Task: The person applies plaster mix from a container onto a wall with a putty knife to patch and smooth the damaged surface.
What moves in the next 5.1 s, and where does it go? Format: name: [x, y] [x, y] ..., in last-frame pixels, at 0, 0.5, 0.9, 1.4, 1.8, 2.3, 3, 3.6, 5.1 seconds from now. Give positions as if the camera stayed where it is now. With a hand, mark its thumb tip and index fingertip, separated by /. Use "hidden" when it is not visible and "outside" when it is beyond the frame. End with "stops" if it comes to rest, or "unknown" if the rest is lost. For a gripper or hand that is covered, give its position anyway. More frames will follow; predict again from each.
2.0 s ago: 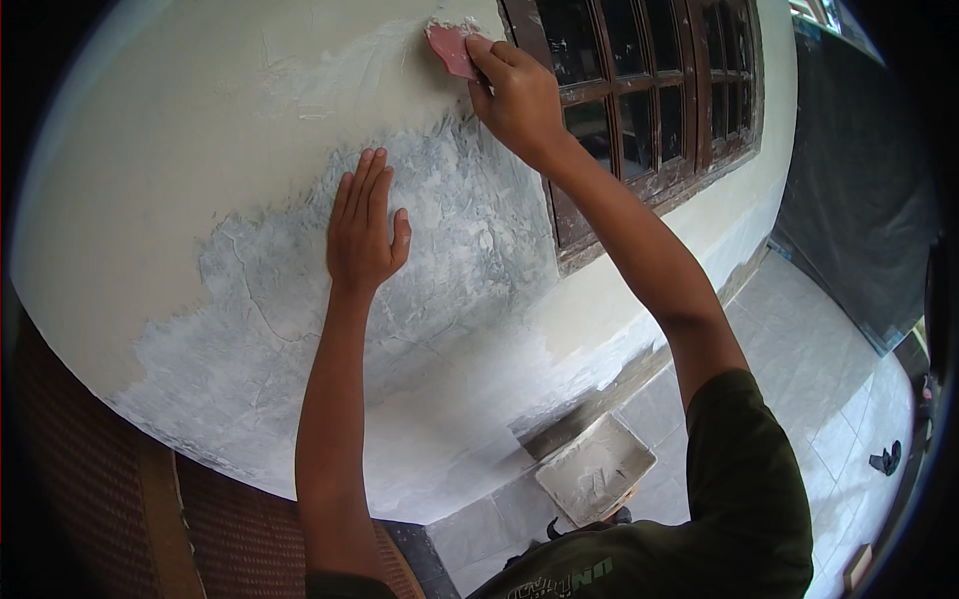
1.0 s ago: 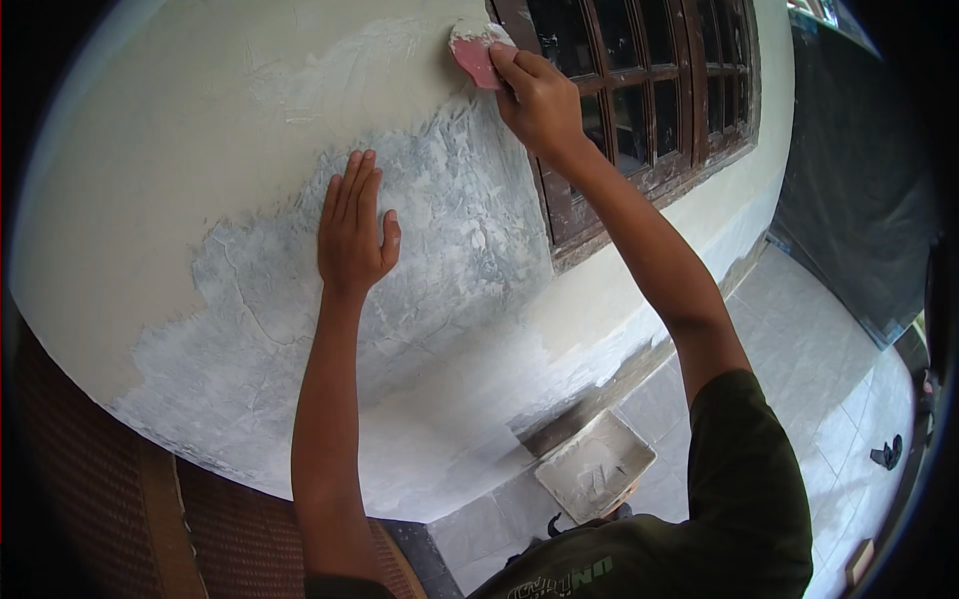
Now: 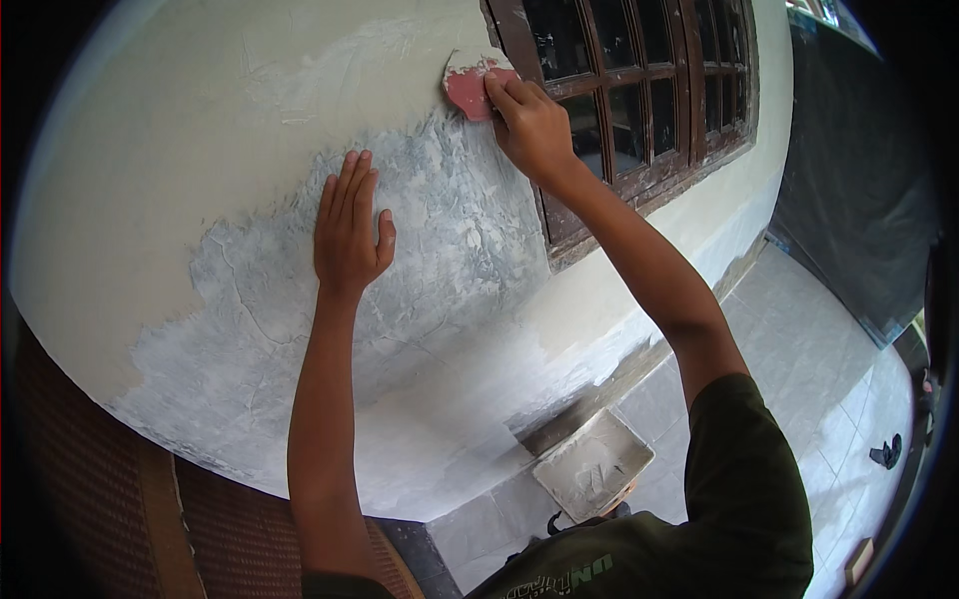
red plastic putty knife: [475, 87] [474, 91] [468, 74] [462, 90] [417, 161] [405, 176] [457, 51] [452, 71] [484, 110]
right hand: [496, 122]/[484, 85] [495, 128]/[489, 94] [482, 114]/[477, 80] [469, 135]/[469, 101] [440, 190]/[436, 147] [432, 195]/[425, 158] [475, 94]/[469, 62] [483, 101]/[460, 66] [511, 141]/[496, 106]

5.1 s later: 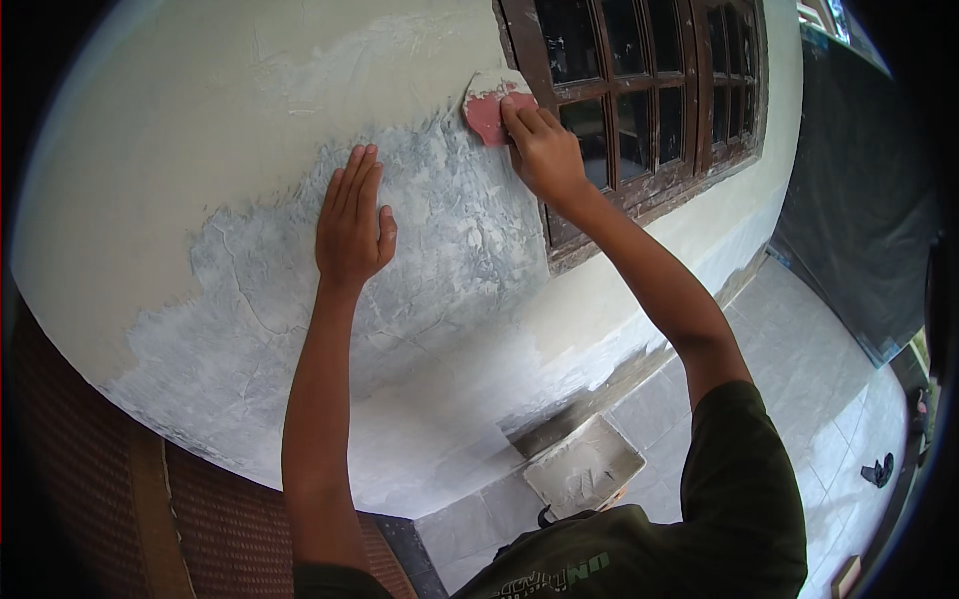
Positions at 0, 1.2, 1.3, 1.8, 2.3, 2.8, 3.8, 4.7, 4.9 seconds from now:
red plastic putty knife: [493, 109] [448, 159] [476, 96] [475, 84] [460, 114] [486, 57] [475, 105] [474, 164] [489, 109]
right hand: [519, 142]/[506, 105] [471, 191]/[462, 153] [483, 143]/[482, 103] [480, 132]/[481, 95] [475, 149]/[471, 120] [500, 92]/[493, 57] [490, 142]/[486, 110] [490, 199]/[482, 163] [499, 150]/[494, 112]

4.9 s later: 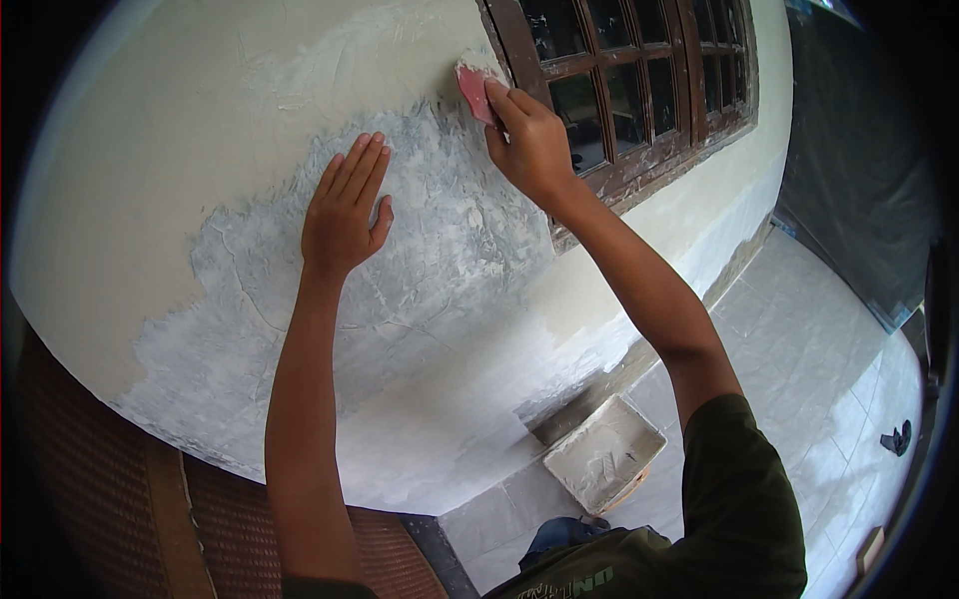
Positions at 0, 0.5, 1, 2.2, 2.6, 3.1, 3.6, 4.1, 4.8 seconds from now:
red plastic putty knife: [477, 91] [463, 125] [488, 135] [489, 49] [459, 164] [447, 156] [442, 140] [460, 115] [475, 65]
right hand: [491, 131]/[482, 93] [491, 162]/[471, 119] [511, 163]/[489, 130] [511, 77]/[502, 52] [484, 184]/[467, 145] [473, 180]/[466, 136] [469, 163]/[465, 129] [479, 147]/[472, 111] [496, 99]/[481, 61]

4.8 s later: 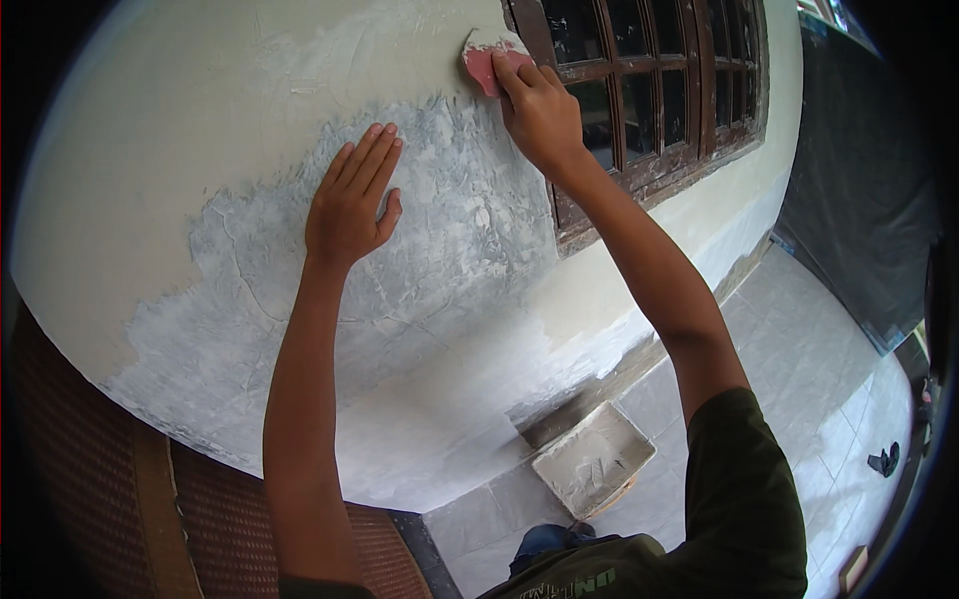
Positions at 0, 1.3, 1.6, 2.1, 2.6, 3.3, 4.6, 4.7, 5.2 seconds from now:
red plastic putty knife: [491, 61] [468, 167] [497, 62] [496, 78] [491, 91] [463, 88] [558, 315] [566, 333] [591, 430]
right hand: [510, 97]/[497, 58] [488, 187]/[472, 150] [508, 104]/[500, 67] [506, 119]/[500, 79] [500, 134]/[494, 93] [484, 120]/[466, 86] [567, 325]/[556, 324] [577, 342]/[566, 340] [594, 436]/[590, 437]

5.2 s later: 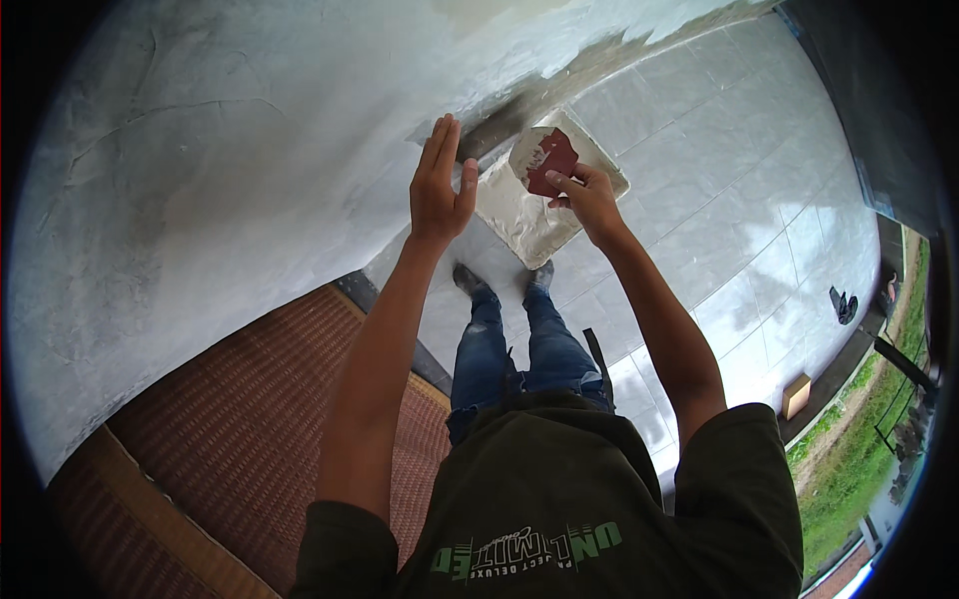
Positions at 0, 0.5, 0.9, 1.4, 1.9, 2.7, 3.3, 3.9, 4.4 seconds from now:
red plastic putty knife: [544, 160] [556, 244] [566, 268] [585, 246] [593, 239] [557, 246] [547, 225] [543, 233] [542, 241]
left hand: [470, 161]/[453, 120] [491, 227]/[477, 201] [503, 255]/[491, 230] [519, 261]/[507, 237] [519, 261]/[508, 240] [508, 271]/[496, 251] [507, 270]/[496, 250] [507, 277]/[494, 256] [507, 278]/[493, 258]
right hand: [549, 171]/[542, 170] [570, 247]/[565, 243] [574, 280]/[574, 272] [586, 251]/[584, 259] [609, 238]/[602, 237] [567, 234]/[567, 237] [563, 222]/[557, 221] [557, 228]/[548, 226] [550, 233]/[538, 232]

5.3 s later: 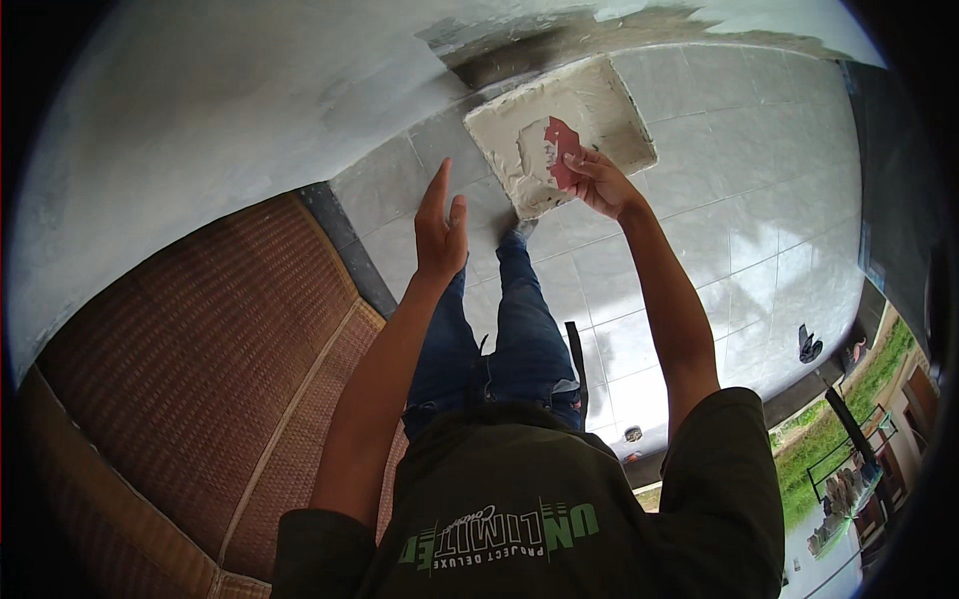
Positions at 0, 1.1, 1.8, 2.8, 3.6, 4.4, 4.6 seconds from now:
red plastic putty knife: [550, 153] [131, 241] [32, 353] hidden hidden hidden hidden
left hand: [462, 196]/[446, 161] [80, 386]/[35, 334] unknown
right hand: [568, 154]/[551, 154] [144, 262]/[136, 231] [46, 366]/[37, 349] unknown

